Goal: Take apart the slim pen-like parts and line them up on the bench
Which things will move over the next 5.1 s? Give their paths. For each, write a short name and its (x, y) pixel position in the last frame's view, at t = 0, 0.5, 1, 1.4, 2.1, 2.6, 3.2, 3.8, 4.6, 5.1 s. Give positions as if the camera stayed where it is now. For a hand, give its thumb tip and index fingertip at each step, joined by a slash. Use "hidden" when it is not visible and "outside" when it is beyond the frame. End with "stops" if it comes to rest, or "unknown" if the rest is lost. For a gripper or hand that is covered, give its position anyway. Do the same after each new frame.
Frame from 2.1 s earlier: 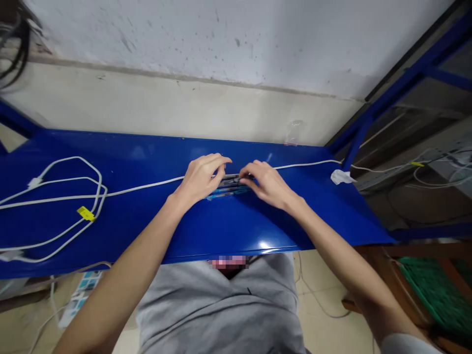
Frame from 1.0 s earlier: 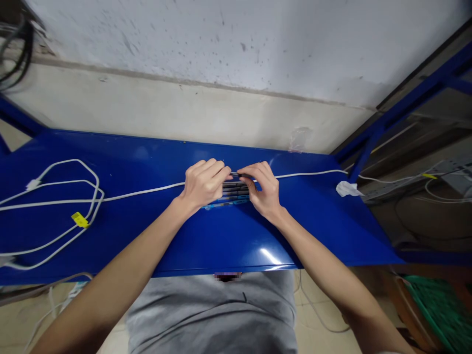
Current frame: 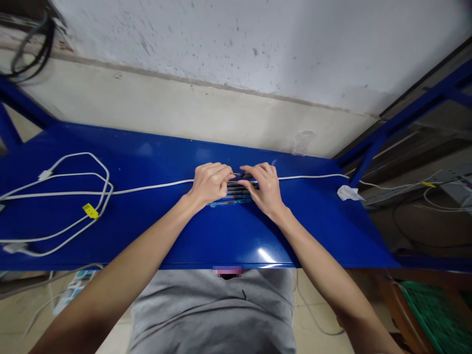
clear pen barrel with grey clicker: (236, 175) (239, 172) (243, 174) (236, 175) (234, 178) (234, 178) (230, 181) (238, 178) (225, 160) (229, 164)
grey pen grip with tip: (247, 176) (248, 173) (251, 175) (246, 176) (245, 179) (243, 179) (240, 181) (245, 180) (272, 167) (265, 177)
left hand: (229, 173)/(229, 179) (234, 171)/(235, 173) (235, 173)/(245, 171) (220, 177)/(229, 179) (227, 174)/(227, 183) (227, 168)/(233, 177) (226, 169)/(223, 182) (237, 172)/(239, 170) (220, 163)/(225, 165) (226, 166)/(229, 171)
right hand: (240, 178)/(240, 174) (253, 174)/(247, 180) (249, 174)/(245, 175) (249, 174)/(245, 178) (245, 177)/(242, 180) (246, 177)/(241, 180) (243, 180)/(238, 183) (245, 177)/(240, 181) (266, 162)/(264, 168) (252, 172)/(252, 177)

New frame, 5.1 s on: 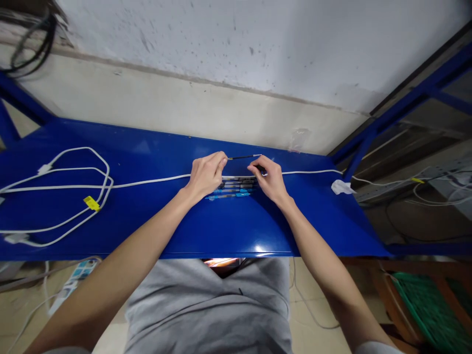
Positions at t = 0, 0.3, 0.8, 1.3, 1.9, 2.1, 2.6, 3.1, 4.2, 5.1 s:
clear pen barrel with grey clicker: (227, 158) (223, 157) (226, 159) (240, 166) (229, 224) (230, 226) (228, 229) (229, 230) (229, 223) (229, 223)
grey pen grip with tip: (262, 170) (256, 173) (248, 201) hidden hidden hidden hidden (253, 212) (248, 217) (248, 217)
black ink refill: (244, 157) (241, 154) (244, 156) (256, 164) (256, 209) (253, 215) (251, 221) (235, 219) stops
clear pen barrel with blue clicker: (218, 197) (218, 197) (218, 197) hidden hidden hidden hidden hidden (225, 194) (234, 165)
blue pen grip with tip: (239, 195) (239, 195) hidden hidden hidden hidden hidden hidden (246, 193) (244, 164)
left hand: (225, 160)/(227, 166) (221, 157)/(223, 165) (223, 159)/(226, 166) (241, 166)/(242, 175) (235, 201)/(234, 202) (234, 201)/(234, 201) (232, 200)/(231, 198) (232, 198)/(230, 201) (224, 189)/(227, 192) (233, 159)/(238, 162)
right hand: (249, 165)/(250, 171) (245, 175)/(243, 175) (241, 203)/(238, 205) (255, 170)/(251, 169) (256, 211)/(254, 215) (253, 213)/(251, 218) (251, 215)/(248, 223) (250, 213)/(245, 218) (252, 196)/(249, 193) (247, 154)/(240, 161)

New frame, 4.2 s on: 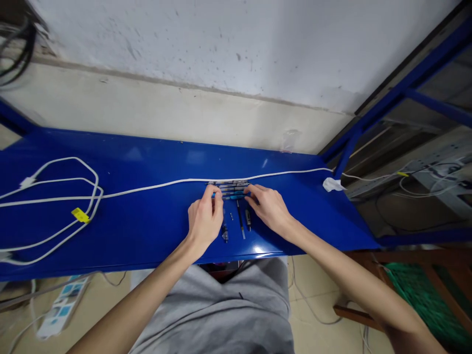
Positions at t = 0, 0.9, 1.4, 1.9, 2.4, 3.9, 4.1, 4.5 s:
clear pen barrel with blue clicker: (220, 198) (228, 168) (225, 171) (227, 171) (223, 175) (214, 167) stops
blue pen grip with tip: (240, 196) (237, 166) (233, 171) (234, 171) (229, 176) (237, 197) stops
left hand: (218, 193)/(221, 196) (225, 163)/(231, 165) (219, 171)/(223, 173) (222, 174)/(224, 177) (220, 174)/(219, 180) (209, 168)/(214, 172) stops
right hand: (246, 198)/(243, 195) (239, 157)/(233, 164) (235, 167)/(235, 179) (234, 172)/(230, 169) (229, 175)/(224, 176) (224, 208)/(224, 206) stops

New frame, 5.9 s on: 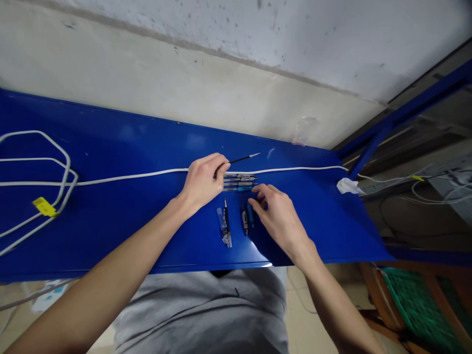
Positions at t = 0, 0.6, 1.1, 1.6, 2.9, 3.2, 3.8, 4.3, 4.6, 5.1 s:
clear pen barrel with blue clicker: (226, 165) (212, 166) (212, 165) (203, 230) (218, 228) stops
black ink refill: (244, 158) (245, 187) (238, 195) (235, 229) stops
clear pen barrel with blue clicker: (215, 190) (215, 190) (215, 190) (215, 190) (236, 169) (235, 168) (234, 167) (239, 169) (213, 145) (218, 149)
blue pen grip with tip: hidden hidden hidden hidden (245, 168) (245, 167) (242, 170) (247, 171) (283, 162) (244, 205)
left hand: (227, 164)/(229, 172) (226, 156)/(230, 147) (223, 160)/(218, 163) (206, 201)/(201, 208) (233, 168)/(232, 172) (231, 168)/(234, 170) (229, 168)/(230, 172) (238, 171)/(238, 170) (210, 147)/(215, 153) (215, 150)/(220, 157)
right hand: (254, 198)/(251, 193) (247, 163)/(249, 155) (233, 184)/(235, 176) (229, 203)/(233, 198) (250, 163)/(243, 170) (245, 168)/(239, 167) (243, 170)/(239, 169) (246, 169)/(243, 171) (270, 153)/(266, 162) (224, 225)/(230, 220)

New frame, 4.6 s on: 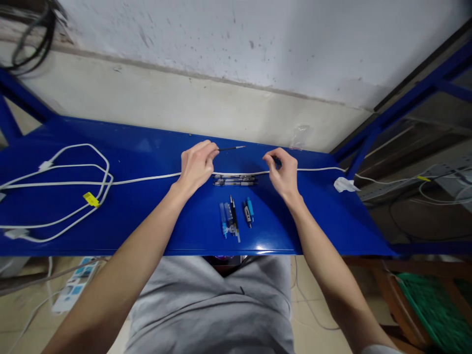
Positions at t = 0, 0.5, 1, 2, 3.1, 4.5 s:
clear pen barrel with blue clicker: (218, 150) (222, 153) (223, 155) (233, 159) (223, 163) (218, 219)
blue pen grip with tip: (276, 160) (244, 197) (244, 202) (265, 194) (252, 207) (252, 207)
black ink refill: (232, 148) (236, 150) (237, 152) (250, 157) (243, 193) (237, 217)
clear pen barrel with grey clicker: (226, 184) (226, 184) (226, 184) (226, 184) hidden (243, 165)
grey pen grip with tip: (247, 184) (247, 184) (247, 184) (247, 184) hidden (250, 170)
left hand: (215, 151)/(219, 157) (219, 153)/(224, 159) (221, 154)/(225, 160) (233, 159)/(235, 166) (230, 159)/(229, 158) (235, 164)/(235, 169)
right hand: (264, 154)/(262, 162) (227, 212)/(232, 210) (233, 214)/(232, 216) (262, 194)/(258, 191) (238, 174)/(241, 183) (250, 164)/(249, 176)

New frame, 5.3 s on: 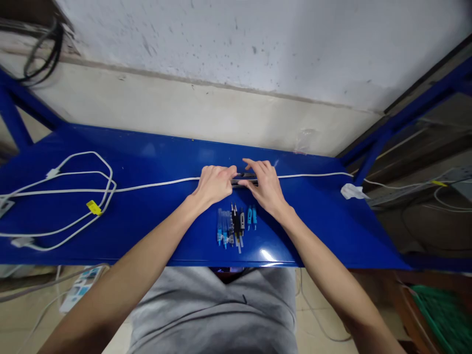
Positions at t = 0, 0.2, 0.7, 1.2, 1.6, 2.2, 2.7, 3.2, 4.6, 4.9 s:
clear pen barrel with grey clicker: (238, 175) (239, 175) (239, 177) (242, 175) (225, 160) (228, 163) (229, 163) (225, 159) (237, 177) (233, 183)
grey pen grip with tip: (249, 175) (248, 177) (246, 178) (249, 176) (276, 175) (247, 207) (247, 212) (244, 219) (257, 214) (257, 214)
black ink refill: hidden hidden hidden hidden (240, 159) (242, 162) (243, 162) (237, 151) (255, 170) (271, 162)
left hand: (230, 177)/(232, 181) (231, 176)/(232, 180) (233, 175)/(232, 180) (242, 175)/(242, 175) (224, 159)/(226, 163) (227, 162)/(229, 166) (227, 163)/(230, 167) (224, 160)/(226, 165) (245, 181)/(244, 172) (243, 182)/(247, 173)
right hand: (242, 177)/(240, 170) (245, 175)/(242, 178) (245, 177)/(242, 180) (246, 176)/(243, 176) (264, 166)/(264, 176) (228, 220)/(236, 218) (232, 232)/(236, 230) (231, 236)/(233, 237) (272, 158)/(268, 165) (289, 149)/(285, 158)

